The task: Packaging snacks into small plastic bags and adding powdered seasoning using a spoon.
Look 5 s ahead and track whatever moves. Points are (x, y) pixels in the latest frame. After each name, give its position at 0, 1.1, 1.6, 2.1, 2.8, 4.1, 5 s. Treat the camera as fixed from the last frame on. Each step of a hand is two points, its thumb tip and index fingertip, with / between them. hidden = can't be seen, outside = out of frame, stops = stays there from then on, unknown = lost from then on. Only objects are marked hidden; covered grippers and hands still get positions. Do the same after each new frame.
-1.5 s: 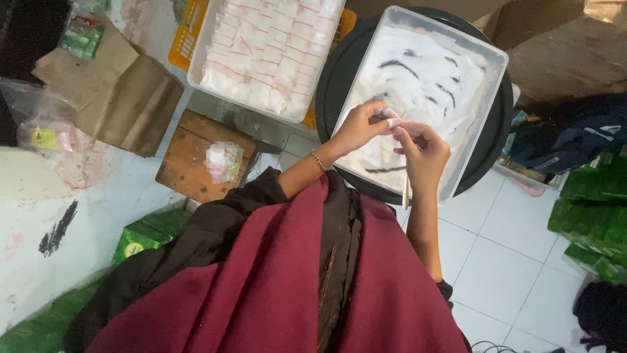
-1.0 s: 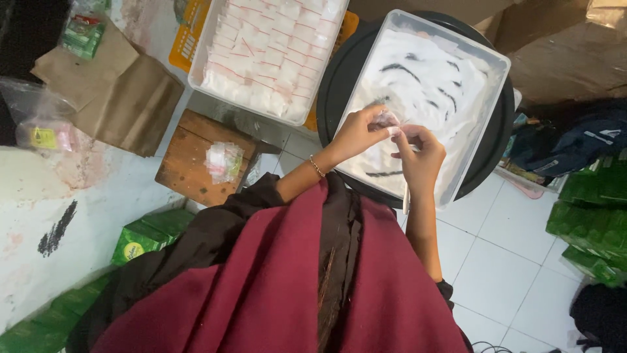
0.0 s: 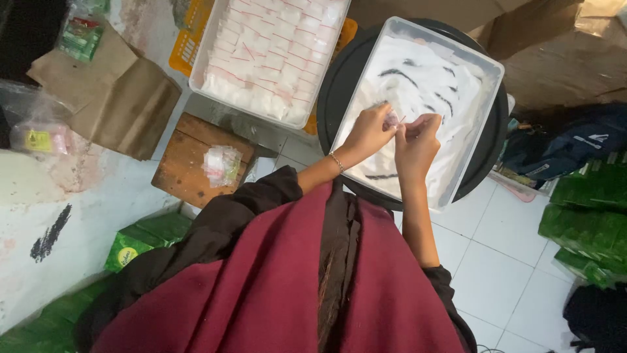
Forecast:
small clear zip bag: (394, 122) (403, 134) (404, 134) (400, 128) (381, 120) (366, 126) (375, 121)
metal spoon: (403, 183) (403, 183) (403, 183) (403, 183) (421, 180) (413, 98) (443, 114)
left hand: (398, 125)/(389, 119) (397, 153)/(408, 122) (398, 149)/(404, 122) (395, 141)/(401, 118) (385, 131)/(390, 106) (375, 139)/(376, 114) (383, 132)/(385, 107)
right hand: (400, 125)/(419, 123) (406, 136)/(420, 130) (409, 134)/(421, 129) (415, 145)/(423, 137) (417, 187)/(411, 179) (437, 94)/(423, 89) (479, 118)/(461, 116)

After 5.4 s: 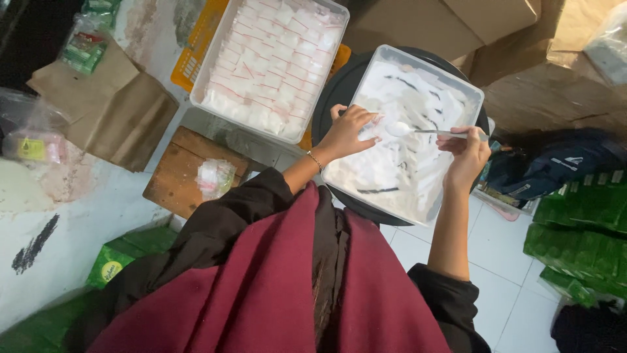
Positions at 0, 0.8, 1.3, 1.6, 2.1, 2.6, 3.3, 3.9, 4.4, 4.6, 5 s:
small clear zip bag: (370, 128) (373, 128) (373, 127) (377, 129) (377, 132) (368, 128) (362, 139) (361, 134) (363, 128) (367, 127) (374, 129)
metal spoon: (429, 131) (417, 122) (401, 123) (396, 122) (397, 122) (448, 107) (393, 103) (409, 121) (420, 126) (427, 129) (426, 123)
left hand: (378, 140)/(380, 116) (379, 142)/(383, 114) (380, 142)/(378, 115) (386, 143)/(383, 117) (385, 142)/(386, 121) (378, 137)/(376, 115) (371, 150)/(371, 126) (369, 143)/(366, 121) (372, 137)/(371, 114) (375, 136)/(372, 114) (380, 139)/(380, 115)
right hand: (478, 128)/(456, 131) (452, 111)/(431, 118) (428, 108)/(418, 116) (410, 109)/(405, 115) (405, 110)/(404, 116) (482, 107)/(468, 105) (411, 106)/(400, 105) (440, 122)/(426, 121) (456, 125)/(441, 126) (467, 127)/(451, 129) (463, 112)/(447, 116)

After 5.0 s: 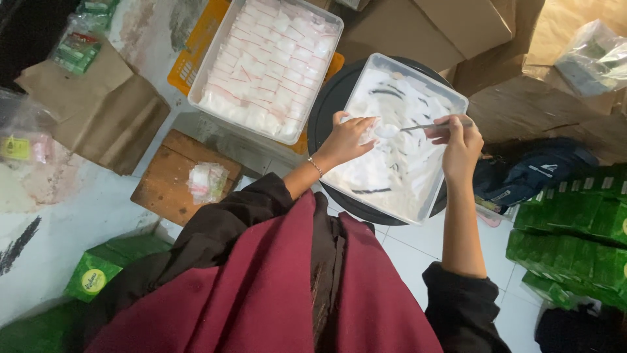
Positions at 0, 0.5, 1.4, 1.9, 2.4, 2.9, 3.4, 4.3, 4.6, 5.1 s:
small clear zip bag: (370, 132) (375, 133) (369, 127) (373, 126) (384, 136) (381, 135) (385, 133) (386, 135) (385, 131) (354, 111)
metal spoon: (421, 127) (411, 123) (429, 149) (387, 195) (387, 201) (387, 201) (387, 201) (387, 201) hidden hidden
left hand: (376, 143)/(377, 119) (377, 143)/(379, 120) (375, 136)/(374, 114) (381, 136)/(381, 114) (387, 142)/(389, 122) (374, 126)/(374, 119) (383, 121)/(381, 106) (386, 127)/(388, 125) (383, 119)/(387, 117) (349, 100)/(357, 96)
right hand: (457, 117)/(442, 122) (436, 106)/(425, 116) (444, 149)/(435, 146) (378, 218)/(380, 204) (382, 149)/(393, 138) (397, 132)/(398, 132) (400, 128)/(405, 129) (398, 131)/(399, 131) (399, 128)/(397, 129) (365, 101)/(365, 105)

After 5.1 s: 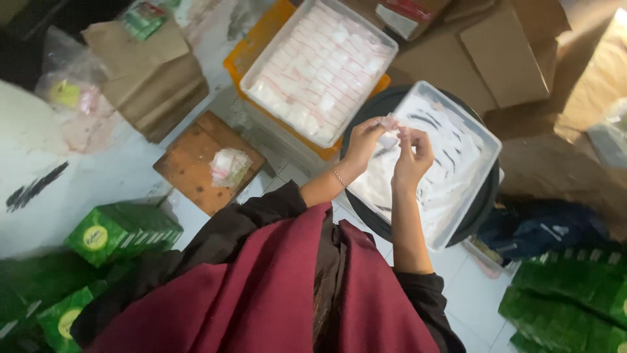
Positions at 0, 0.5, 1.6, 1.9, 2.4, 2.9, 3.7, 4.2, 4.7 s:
small clear zip bag: (390, 135) (336, 93) (339, 60) (341, 57) (322, 51) hidden hidden hidden hidden
left hand: (388, 124)/(395, 121) (332, 82)/(336, 79) (329, 59)/(330, 52) (330, 61)/(334, 53) (317, 50)/(315, 37) (144, 127)/(146, 120) (201, 200)/(201, 200) (197, 193)/(199, 194) (200, 195)/(199, 194)
right hand: (404, 129)/(402, 132) (349, 78)/(350, 81) (351, 57)/(357, 53) (350, 51)/(359, 43) (325, 41)/(338, 33) (170, 89)/(173, 81) (206, 181)/(207, 178) (205, 179)/(200, 174) (200, 190)/(200, 187)

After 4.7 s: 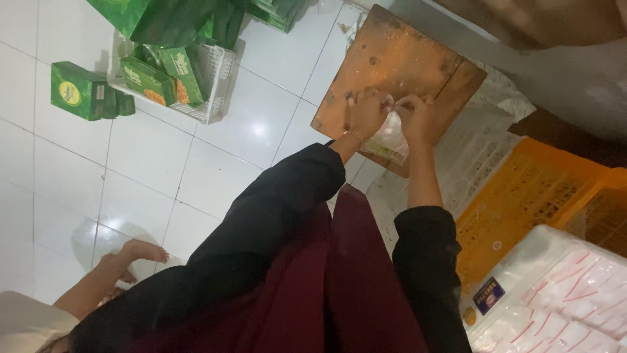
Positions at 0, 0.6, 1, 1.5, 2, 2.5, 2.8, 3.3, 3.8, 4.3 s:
small clear zip bag: (391, 106) (414, 107) (551, 218) outside outside outside outside outside outside outside
left hand: (387, 108)/(389, 105) (409, 109)/(410, 110) (539, 215)/(543, 209) outside outside outside outside outside outside outside
right hand: (395, 109)/(401, 107) (426, 111)/(439, 103) (566, 262)/(592, 260) outside outside outside outside outside outside outside

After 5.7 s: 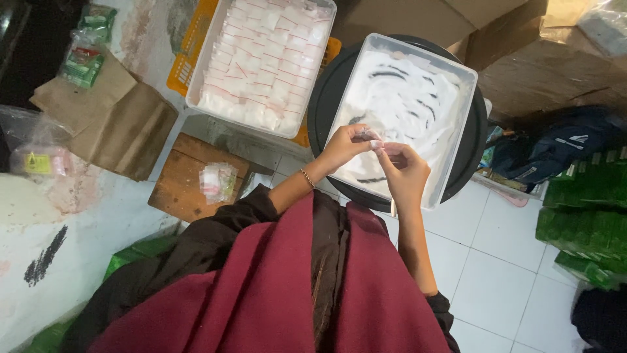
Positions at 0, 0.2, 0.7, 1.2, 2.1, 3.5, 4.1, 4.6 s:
small clear zip bag: (372, 139) (372, 139) (371, 138) (371, 139) (375, 147) (385, 149) (385, 154) (386, 156)
left hand: (377, 144)/(380, 141) (376, 144)/(379, 141) (374, 142)/(378, 138) (372, 143)/(374, 135) (377, 146)/(374, 141) (379, 166)/(389, 142) (383, 169)/(385, 145) (386, 172)/(389, 143)
right hand: (380, 149)/(385, 147) (380, 149)/(385, 147) (382, 149)/(382, 146) (380, 149)/(381, 147) (377, 149)/(385, 150) (391, 152)/(402, 147) (392, 154)/(403, 154) (389, 154)/(406, 155)

